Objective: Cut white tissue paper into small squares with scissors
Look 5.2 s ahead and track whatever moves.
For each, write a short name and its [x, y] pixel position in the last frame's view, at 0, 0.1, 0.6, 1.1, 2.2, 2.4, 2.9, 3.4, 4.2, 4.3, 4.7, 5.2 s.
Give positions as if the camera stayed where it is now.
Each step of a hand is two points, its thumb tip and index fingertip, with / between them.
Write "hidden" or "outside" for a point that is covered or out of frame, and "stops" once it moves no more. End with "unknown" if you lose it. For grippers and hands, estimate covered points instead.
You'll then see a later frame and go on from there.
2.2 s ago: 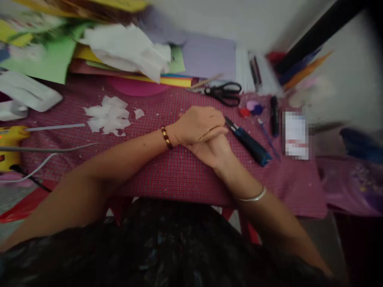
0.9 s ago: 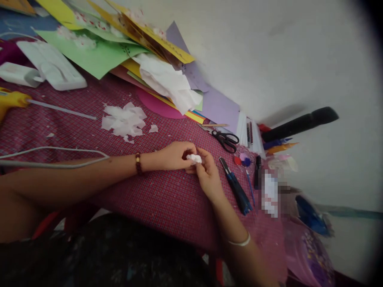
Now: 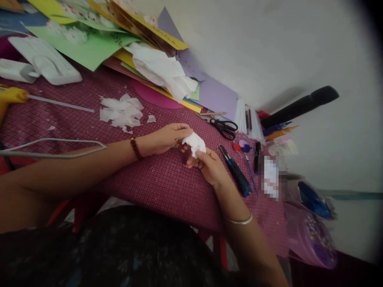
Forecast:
white tissue sheet: [194, 143] [193, 139] [195, 135] [195, 143] [194, 142] [193, 152] [194, 138] [191, 134] [201, 146] [203, 146] [189, 127] [186, 145]
left hand: [193, 133]/[189, 137] [191, 127]/[184, 131] [187, 124]/[187, 125] [193, 131]/[194, 133] [188, 128]/[188, 135] [194, 142]/[190, 148] [185, 120]/[181, 121] [179, 109]/[164, 122] [185, 146]/[185, 140] [184, 142]/[183, 138] [177, 105]/[170, 107] [189, 129]/[185, 131]
right hand: [196, 151]/[191, 155] [198, 149]/[194, 157] [208, 145]/[208, 138] [197, 149]/[199, 150] [223, 139]/[224, 132] [201, 147]/[201, 148] [210, 141]/[210, 147] [216, 133]/[206, 145] [220, 139]/[217, 145] [224, 138]/[220, 144] [220, 137]/[217, 144] [195, 145]/[195, 144]

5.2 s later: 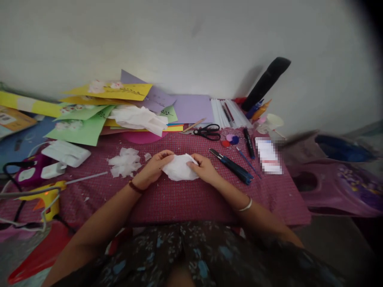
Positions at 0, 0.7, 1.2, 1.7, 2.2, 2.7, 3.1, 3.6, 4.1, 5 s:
white tissue sheet: [180, 167] [185, 163] [185, 162] [185, 164] [191, 157] [177, 166] stops
left hand: [175, 157]/[175, 157] [176, 157]/[178, 154] [177, 156]/[179, 159] [176, 161]/[173, 159] [182, 176]/[183, 177] [184, 175]/[184, 177] [183, 174]/[181, 173] [184, 171]/[182, 173] [182, 170]/[180, 173] [185, 180]/[182, 181]
right hand: [186, 164]/[187, 162] [198, 153]/[194, 154] [198, 154]/[199, 156] [203, 151]/[203, 153] [209, 152]/[211, 154] [190, 173]/[189, 176] [186, 176]/[186, 178] [187, 174]/[186, 176] [185, 178]/[184, 174] [185, 178]/[188, 178]

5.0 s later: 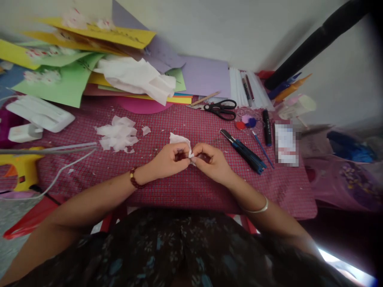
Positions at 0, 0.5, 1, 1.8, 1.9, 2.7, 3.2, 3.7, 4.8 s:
white tissue sheet: [183, 142] [183, 144] [183, 146] [183, 145] [182, 145] [183, 145] [192, 149] [196, 150] [195, 139]
left hand: [190, 161]/[187, 161] [192, 157]/[193, 160] [193, 162]/[193, 164] [198, 162]/[197, 170] [197, 165]/[196, 170] [194, 167]/[194, 173] [195, 163]/[194, 172] [193, 164]/[192, 170] [181, 131]/[186, 135]
right hand: [191, 159]/[194, 159] [202, 155]/[198, 161] [202, 161]/[196, 165] [200, 168]/[199, 168] [199, 167]/[198, 169] [198, 169]/[200, 168] [210, 149]/[212, 153] [204, 163]/[204, 147] [214, 148]/[216, 145]

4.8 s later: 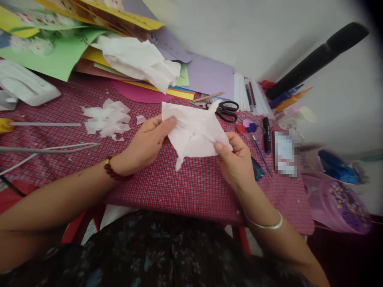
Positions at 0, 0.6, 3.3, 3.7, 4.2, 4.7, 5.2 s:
white tissue sheet: [194, 132] [197, 151] [165, 111] [148, 105] [188, 142] [184, 142] [185, 145]
thin white tissue piece: hidden hidden [219, 133] [218, 131] [208, 131] stops
left hand: [179, 119]/[184, 126] [190, 147]/[179, 159] [156, 107]/[154, 102] [141, 89]/[144, 84] [188, 161]/[199, 147] [188, 169]/[201, 160] [196, 181]/[204, 178]
right hand: [214, 144]/[217, 142] [200, 151]/[200, 146] [233, 128]/[232, 129] [239, 125]/[244, 119] [193, 158]/[193, 152] [201, 148]/[203, 151] [205, 149]/[207, 153]

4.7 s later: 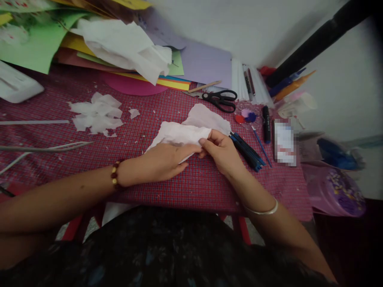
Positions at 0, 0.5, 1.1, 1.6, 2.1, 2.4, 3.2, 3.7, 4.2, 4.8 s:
white tissue sheet: [180, 136] [182, 138] [186, 158] [187, 159] [185, 134] [171, 152] [185, 145] [177, 136] [173, 142] [187, 162]
left hand: [185, 163]/[198, 153] [194, 175]/[202, 171] [184, 161]/[196, 139] [184, 154]/[178, 147] [168, 111]/[156, 108] [173, 120]/[172, 120] [179, 128]/[170, 121] [166, 110]/[162, 113] [174, 120]/[171, 118] [190, 158]/[188, 151]
right hand: [198, 140]/[201, 144] [202, 141]/[204, 145] [198, 155]/[195, 152] [199, 146]/[199, 148] [214, 133]/[211, 137] [193, 169]/[194, 171] [205, 138]/[207, 141] [210, 133]/[203, 140] [213, 131]/[207, 146] [197, 148]/[194, 155]

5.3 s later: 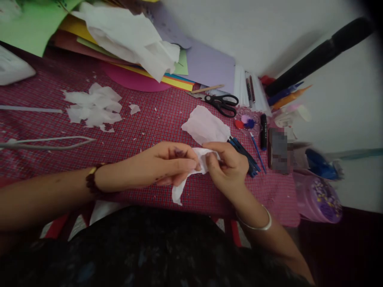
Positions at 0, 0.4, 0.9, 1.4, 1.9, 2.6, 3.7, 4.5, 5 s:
white tissue sheet: [193, 166] [196, 126] [193, 130] [193, 130] [193, 130] [193, 130] [197, 134] [193, 143] [189, 145]
left hand: [197, 163]/[196, 174] [178, 138]/[185, 126] [190, 151]/[184, 155] [193, 161]/[198, 172] [189, 158]/[199, 162] [192, 157]/[202, 160] [189, 153]/[170, 161] [189, 156]/[194, 145] [192, 168]/[192, 167]
right hand: [210, 152]/[201, 149] [206, 151]/[200, 151] [192, 160]/[194, 166] [198, 161]/[196, 167] [201, 159]/[199, 155] [202, 157]/[205, 160] [220, 136]/[219, 139] [204, 156]/[205, 139] [199, 160]/[200, 143]

